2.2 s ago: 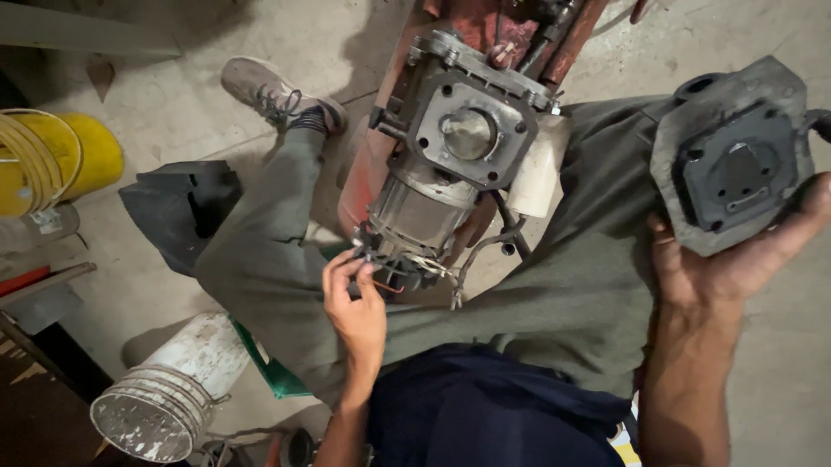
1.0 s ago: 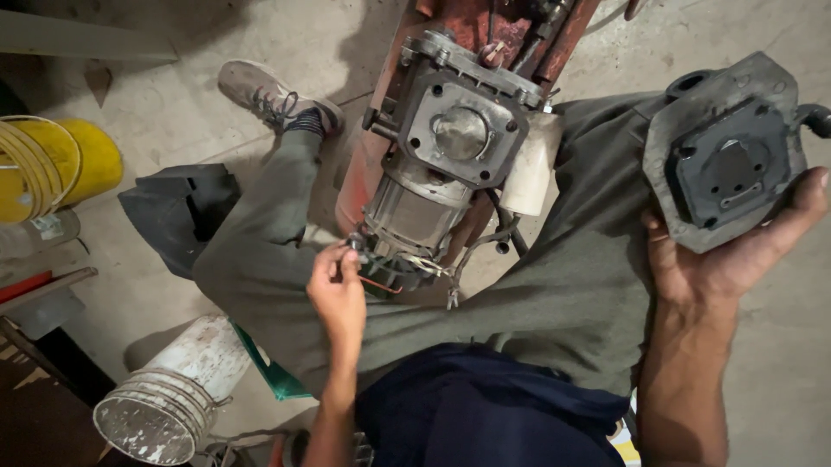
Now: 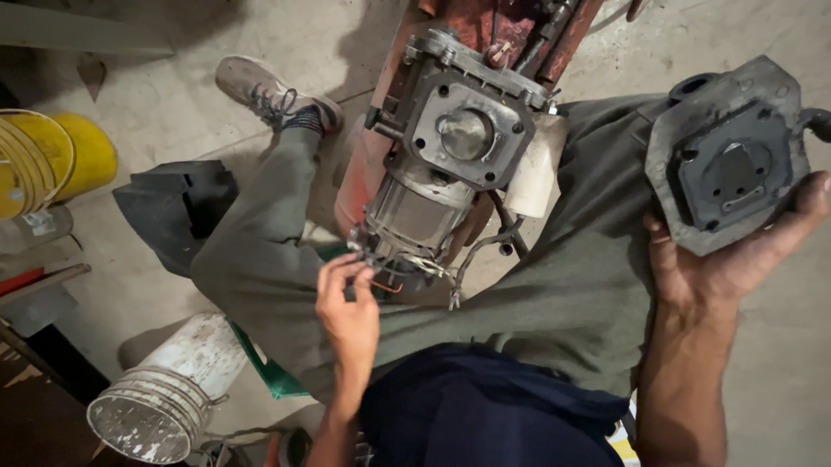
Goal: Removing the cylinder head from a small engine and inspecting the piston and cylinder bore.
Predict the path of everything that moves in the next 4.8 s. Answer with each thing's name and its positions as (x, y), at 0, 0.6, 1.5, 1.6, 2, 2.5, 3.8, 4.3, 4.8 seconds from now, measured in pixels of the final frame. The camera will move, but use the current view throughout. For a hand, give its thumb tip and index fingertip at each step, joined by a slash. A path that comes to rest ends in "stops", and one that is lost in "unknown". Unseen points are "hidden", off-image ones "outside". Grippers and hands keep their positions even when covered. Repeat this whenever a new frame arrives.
black motor cooling fan: (391, 267) (392, 268) (394, 266) (394, 267) (392, 266) (394, 255) (411, 248) (393, 246) (397, 247)
left hand: (367, 274)/(364, 269) (352, 240)/(355, 235) (431, 298)/(423, 280) (423, 293)/(408, 273) (364, 269)/(353, 245) (356, 241)/(359, 221) (389, 237)/(381, 224) (393, 255)/(374, 242) (386, 248)/(369, 239)
right hand: (825, 190)/(745, 118) (826, 186)/(753, 118) (820, 186)/(742, 113) (819, 189)/(742, 114) (820, 192)/(749, 118) outside/(766, 115) unknown

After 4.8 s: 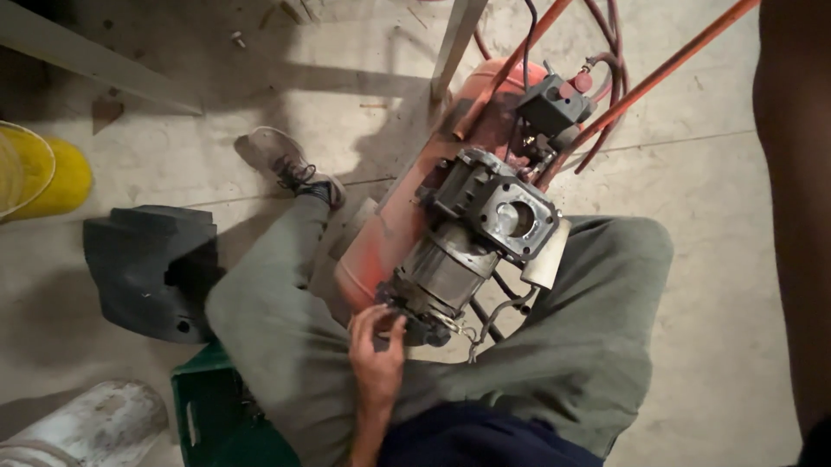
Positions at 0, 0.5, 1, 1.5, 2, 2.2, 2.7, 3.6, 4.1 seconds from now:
black motor cooling fan: (414, 322) (415, 328) (409, 325) (399, 313) (407, 318) (410, 321) (408, 317) (410, 328) (406, 328)
left hand: (403, 321)/(389, 311) (393, 319)/(382, 305) (412, 331)/(381, 312) (375, 303)/(362, 284) (392, 316)/(376, 300) (404, 325)/(385, 309) (432, 344)/(427, 334) (439, 355)/(383, 314) (428, 346)/(373, 305)

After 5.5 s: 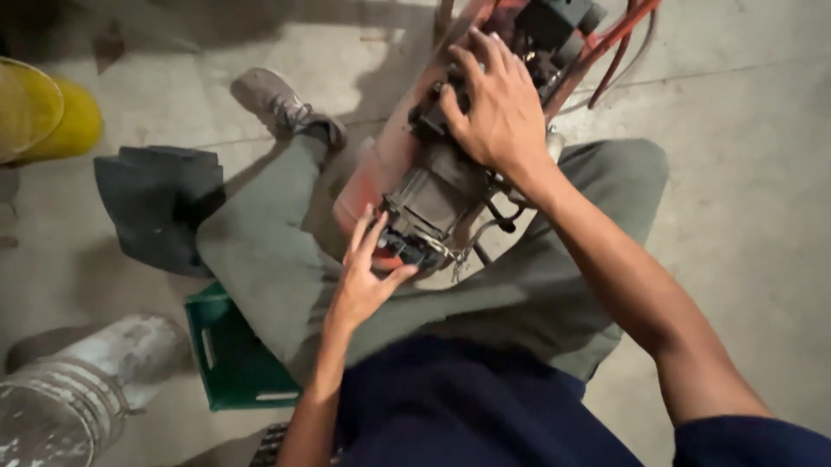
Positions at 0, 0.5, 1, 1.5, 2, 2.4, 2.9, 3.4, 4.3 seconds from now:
left hand: (416, 272)/(386, 216) (426, 265)/(375, 214) (399, 248)/(356, 214) (367, 215)/(390, 229) (371, 244)/(408, 260) (430, 267)/(344, 230) (360, 219)/(386, 242) (390, 253)/(381, 272) (402, 245)/(421, 259)
right hand: (448, 90)/(458, 46) (455, 71)/(467, 15) (452, 70)/(460, 16) (451, 74)/(453, 19) (452, 64)/(458, 15) (449, 70)/(454, 23) stops

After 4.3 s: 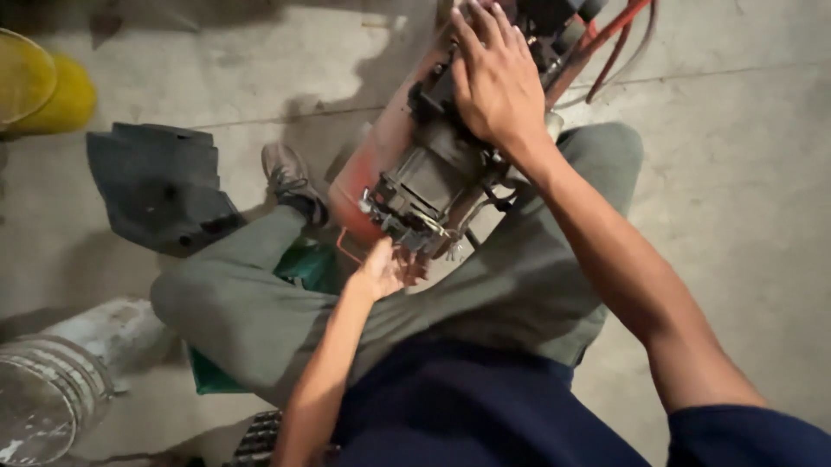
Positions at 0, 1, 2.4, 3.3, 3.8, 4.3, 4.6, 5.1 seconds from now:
left hand: (396, 238)/(414, 253) (393, 241)/(390, 228) (402, 248)/(388, 223) (386, 237)/(387, 236) (349, 211)/(417, 248) (382, 233)/(383, 240) (397, 253)/(385, 230) (407, 251)/(394, 228)

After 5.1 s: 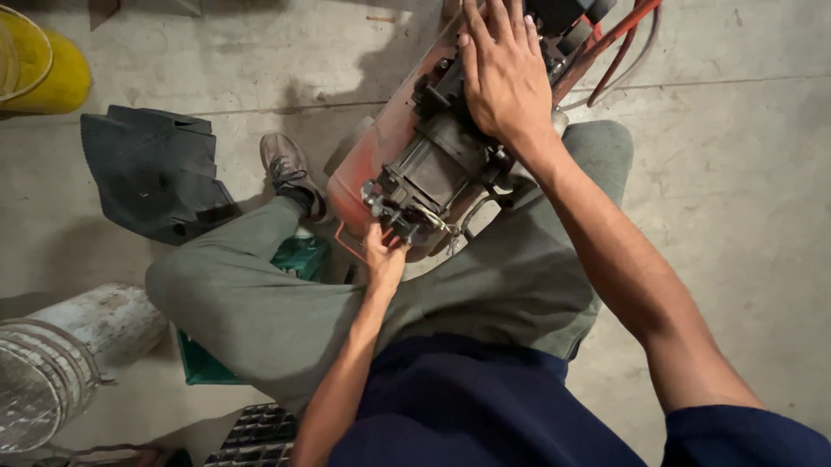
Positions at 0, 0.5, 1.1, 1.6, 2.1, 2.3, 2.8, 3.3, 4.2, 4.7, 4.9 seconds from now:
black motor cooling fan: (396, 218) (397, 217) (399, 219) (398, 220) (396, 215) (394, 213) (394, 222) (405, 222) (386, 249) (398, 262) (383, 307)
left hand: (407, 245)/(395, 222) (409, 239)/(396, 223) (420, 241)/(393, 210) (404, 233)/(400, 226) (363, 210)/(414, 242) (364, 208)/(414, 238) (414, 241)/(399, 226) (377, 227)/(409, 243) (395, 269)/(396, 256) (404, 276)/(408, 293) (389, 310)/(384, 298)
right hand: (463, 40)/outside (463, 32)/outside (726, 15)/outside (744, 14)/outside (752, 25)/outside (753, 22)/outside (752, 40)/(685, 7) (713, 76)/(660, 29) (701, 72)/(633, 37) (684, 77)/(613, 50) (678, 72)/(608, 50)

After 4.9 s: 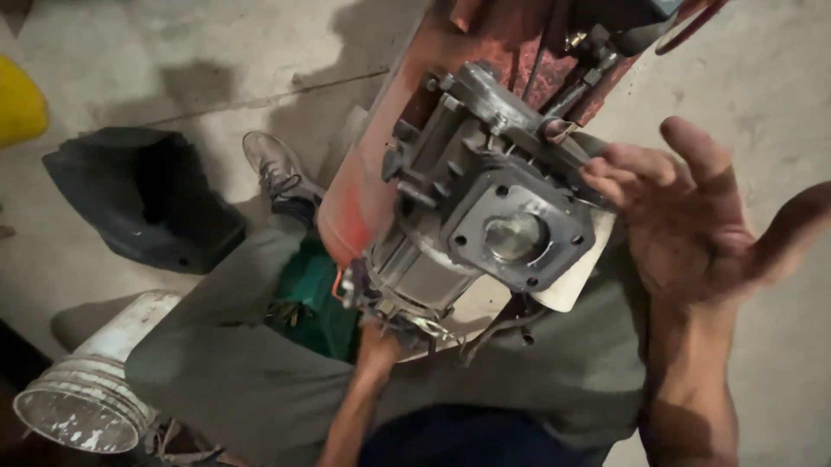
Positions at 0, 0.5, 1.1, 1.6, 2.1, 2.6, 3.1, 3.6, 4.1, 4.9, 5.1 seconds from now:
black motor cooling fan: (392, 324) (384, 333) (372, 328) (367, 322) (370, 326) (372, 318) (376, 320) (383, 297) (369, 310) (347, 348) (345, 345)
left hand: (398, 331)/(394, 309) (405, 359)/(406, 361) (360, 356)/(355, 351) (388, 340)/(386, 311) (401, 351)/(402, 343) (377, 345)/(372, 353) (387, 343)/(370, 351) (397, 324)/(395, 311) (394, 332)/(392, 331) (393, 382)/(392, 394) (414, 416)/(414, 433)
right hand: (825, 202)/(676, 135) (626, 300)/(517, 206) (649, 287)/(525, 218) (666, 260)/(520, 219) (538, 270)/(511, 221) (499, 245)/(519, 206) (504, 247)/(531, 221) (420, 271)/(417, 161) (399, 261)/(384, 171) (430, 304)/(379, 230) (433, 299)/(385, 225)

